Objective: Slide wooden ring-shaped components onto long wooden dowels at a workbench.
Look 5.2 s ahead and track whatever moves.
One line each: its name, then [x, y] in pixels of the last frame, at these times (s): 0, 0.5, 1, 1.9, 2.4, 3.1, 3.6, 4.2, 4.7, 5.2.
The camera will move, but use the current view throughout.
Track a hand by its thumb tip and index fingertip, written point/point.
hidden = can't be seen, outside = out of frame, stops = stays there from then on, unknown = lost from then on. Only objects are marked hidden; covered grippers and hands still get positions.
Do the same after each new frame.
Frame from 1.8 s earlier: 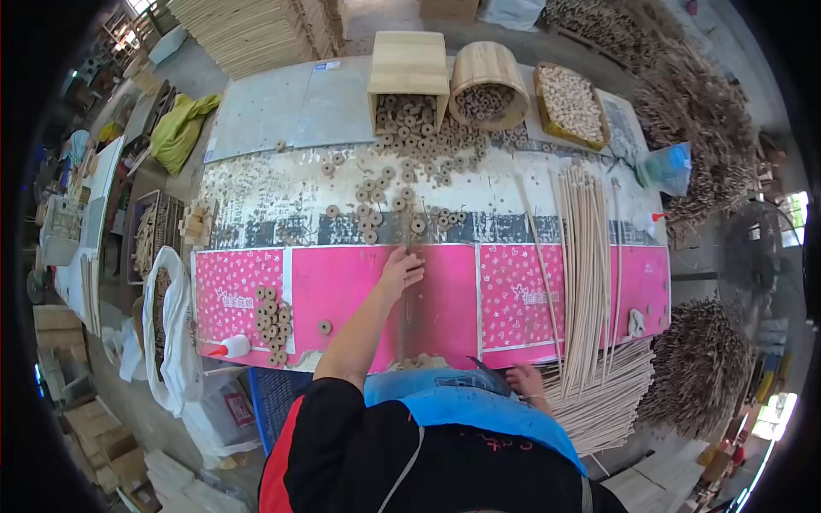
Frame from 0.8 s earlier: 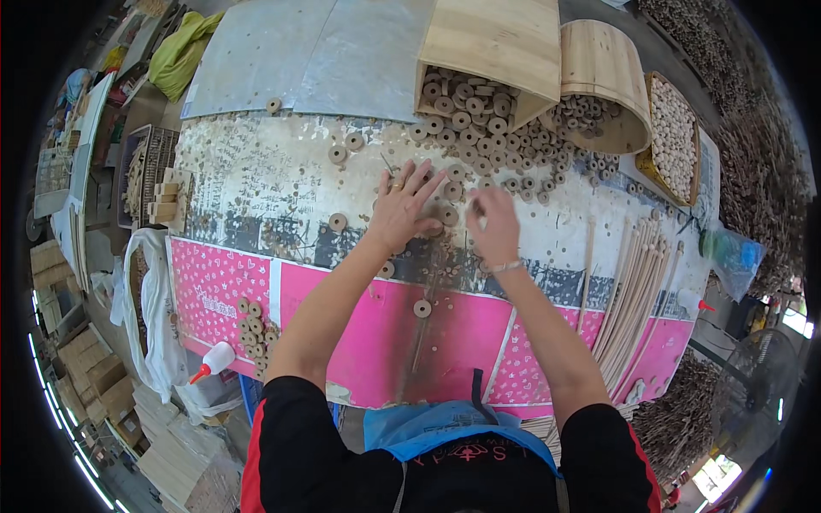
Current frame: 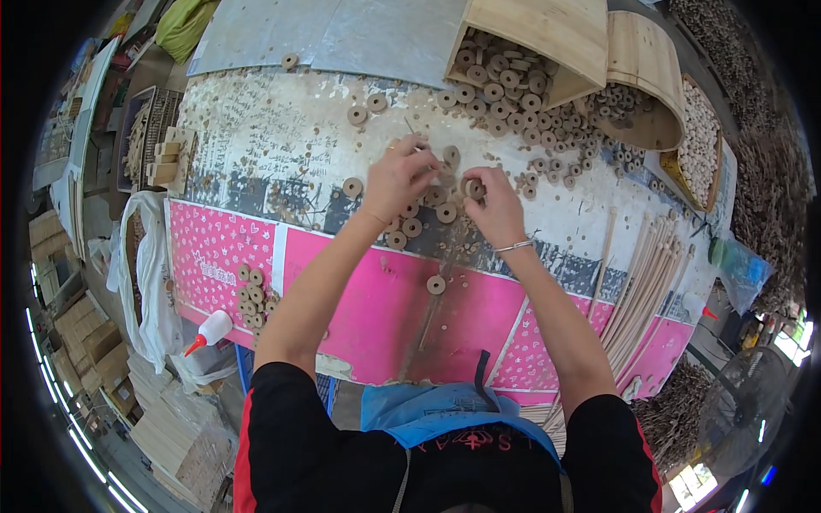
handful of wooden rings: [421, 203] [423, 191] [376, 252] [343, 314] stops
handful of wooden rings: hidden hidden [380, 210] [383, 218] [382, 210] [394, 238] [378, 326] [377, 334] stops
handful of wooden rings: hidden hidden hidden hidden hidden hidden hidden hidden [478, 108] [466, 124]
pair of wooden rings: [367, 109] [367, 109] [367, 109] [367, 109] [367, 109] [367, 109] [367, 109] [366, 113] [287, 63] hidden
left hand: [435, 177]/[435, 167] [415, 205]/[422, 154] [383, 265]/[375, 230] [378, 236]/[358, 214] [370, 216]/[349, 177] [395, 257]/[391, 221] [380, 333]/[375, 300] [369, 127]/[380, 109] [303, 63]/[292, 53] [436, 120]/[432, 97]
right hand: [473, 199]/[473, 176] [440, 212]/[443, 167] [378, 275]/[378, 231] [418, 260]/[420, 234] [402, 240]/[400, 189] [401, 258]/[396, 216] [393, 341]/[387, 301] [454, 164]/[447, 155] [490, 86]/[501, 71] [484, 141]/[488, 117]

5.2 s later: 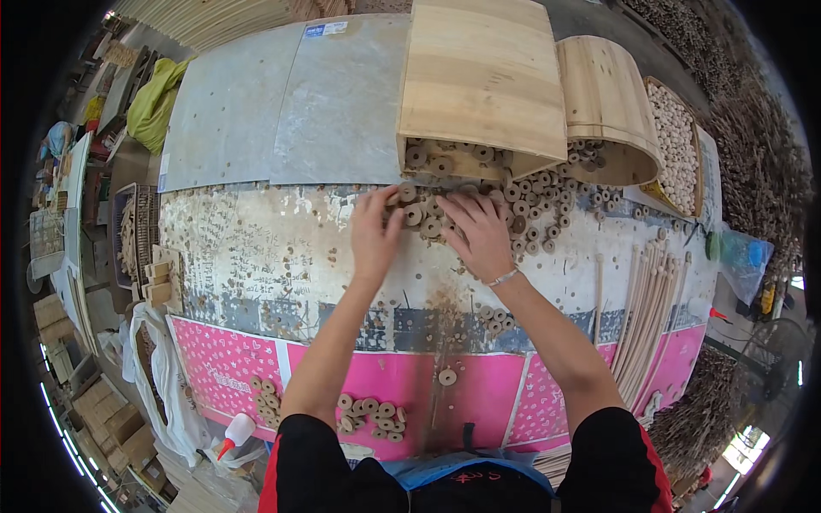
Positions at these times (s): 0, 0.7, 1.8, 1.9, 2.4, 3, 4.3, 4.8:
handful of wooden rings: [430, 215] [470, 219] [393, 429] [392, 429] [394, 417] stops
handful of wooden rings: hidden hidden [456, 260] [456, 260] [456, 260] [466, 257] [435, 272] [421, 279]
left hand: [401, 212]/[391, 189] [455, 239]/[459, 172] [396, 439]/[379, 409] [396, 441]/[379, 412] [384, 435]/[374, 413] [436, 279]/[465, 232] [420, 291]/[429, 267] [407, 291]/[413, 274]
right hand: [452, 226]/[452, 199] [487, 241]/[482, 184] [408, 437]/[388, 405] [408, 438]/[389, 407] [418, 441]/[406, 407] [495, 264]/[488, 236] [455, 274]/[443, 260] [458, 276]/[440, 267]

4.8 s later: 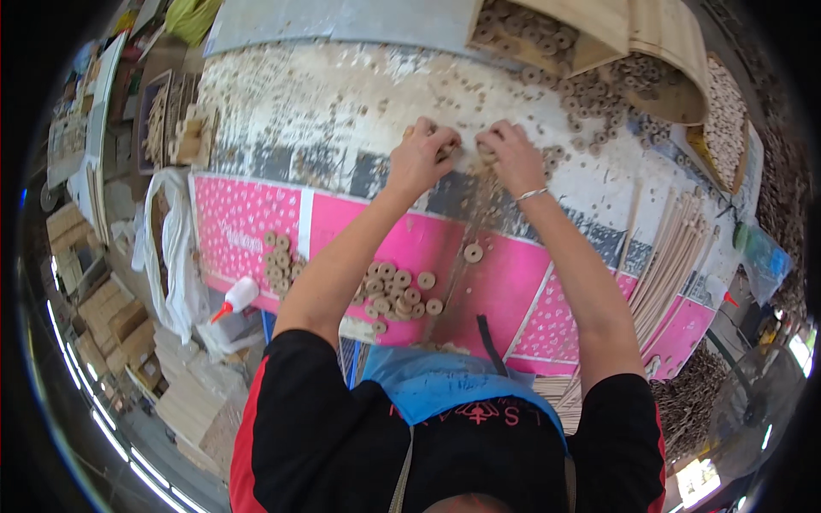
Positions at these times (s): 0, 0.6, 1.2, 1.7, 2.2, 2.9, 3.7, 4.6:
handful of wooden rings: [462, 150] [410, 291] [413, 289] [413, 289] hidden hidden hidden hidden
left hand: [445, 160]/[455, 143] [394, 300]/[403, 284] [433, 193]/[446, 155] [459, 163]/[468, 149] [502, 156]/[513, 147] [412, 292]/[419, 269] [504, 125]/[522, 104] [521, 102]/[544, 85]
right hand: [498, 157]/[482, 142] [434, 309]/[430, 285] [525, 171]/[529, 151] [531, 179]/[537, 165] [474, 262]/[467, 247] [431, 309]/[425, 276] [520, 204]/[529, 178] [556, 133]/[557, 112]

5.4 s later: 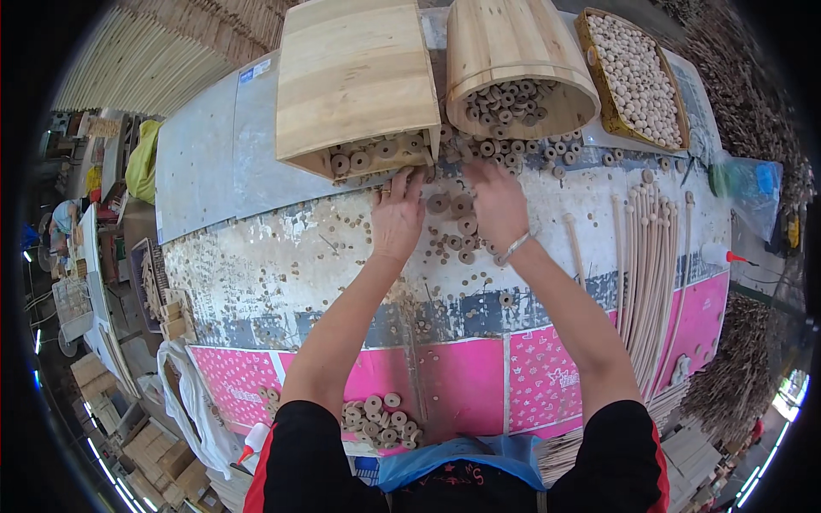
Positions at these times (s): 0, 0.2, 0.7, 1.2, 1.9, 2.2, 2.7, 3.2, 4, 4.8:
left hand: [422, 205]/[423, 175] [428, 196]/[422, 170] [431, 194]/[432, 172] [449, 217]/[457, 201] [419, 250]/[413, 241] [339, 401]/[333, 389] [348, 424]/[328, 406] [350, 383]/[346, 359] [424, 303]/[406, 269] [339, 313]/[335, 302]
right hand: [475, 200]/[462, 178] [467, 167]/[452, 145] [464, 214]/[461, 196] [490, 239]/[487, 221] [488, 271]/[490, 256] [390, 414]/[385, 402] [413, 433]/[401, 407] [503, 449]/[505, 438] [495, 341]/[497, 323] [581, 347]/[581, 332]

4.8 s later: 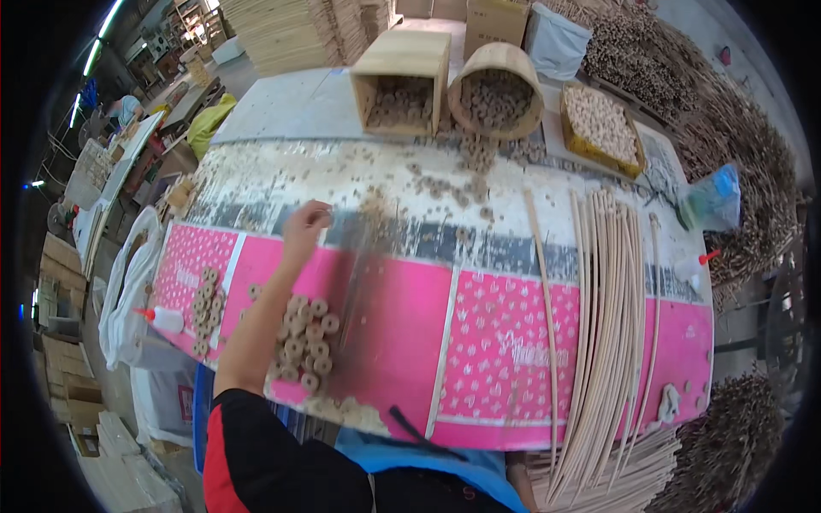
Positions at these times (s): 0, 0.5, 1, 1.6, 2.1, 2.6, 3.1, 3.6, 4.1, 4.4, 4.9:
bundle of long wooden dowels: [598, 327] [598, 327] [598, 327] [598, 327] [598, 327] [598, 327] [596, 328] [583, 325] [566, 336] [568, 334] [578, 323]
left hand: [324, 214]/[325, 206] [253, 301]/[252, 294] [433, 226]/[430, 187] [469, 193]/[459, 156] [474, 196]/[472, 158] [468, 373]/[479, 337] [424, 450]/[435, 436] [508, 437]/[520, 416] [567, 340]/[563, 347] [570, 332]/[564, 341] [588, 326]/[580, 332]
right hand: [546, 379]/[548, 371] [492, 462]/[493, 446] [490, 200]/[488, 163] [488, 108]/[495, 101] [478, 181]/[482, 162] [561, 350]/[615, 343] [571, 345]/[605, 336] [567, 345]/[593, 336] [567, 348]/[586, 332] [563, 348]/[603, 327] [566, 345]/[586, 330]

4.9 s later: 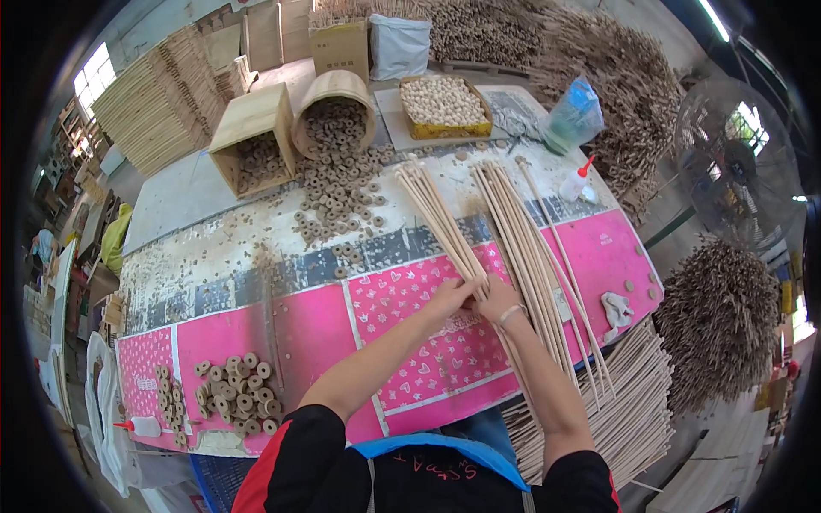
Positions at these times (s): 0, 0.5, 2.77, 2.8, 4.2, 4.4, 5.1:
bundle of long wooden dowels: [480, 282] [505, 118] [277, 286] [265, 278] [308, 245] [310, 248] [271, 249]
small wooden ring: hidden hidden hidden hidden [293, 222] [290, 224] [341, 257]
small wooden ring: hidden hidden hidden hidden [303, 238] [296, 240] [299, 271]
left hand: [478, 279]/[478, 288] [575, 65]/[535, 17] [353, 354]/[347, 338] [349, 356]/[343, 341] [282, 210]/[299, 210] [278, 210]/[294, 214] [288, 258]/[300, 252]
right hand: [472, 305]/[485, 284] [452, 119]/[484, 67] [430, 364]/[426, 351] [434, 363]/[427, 349] [496, 352]/[494, 339] [496, 353]/[495, 340] [458, 338]/[457, 325]

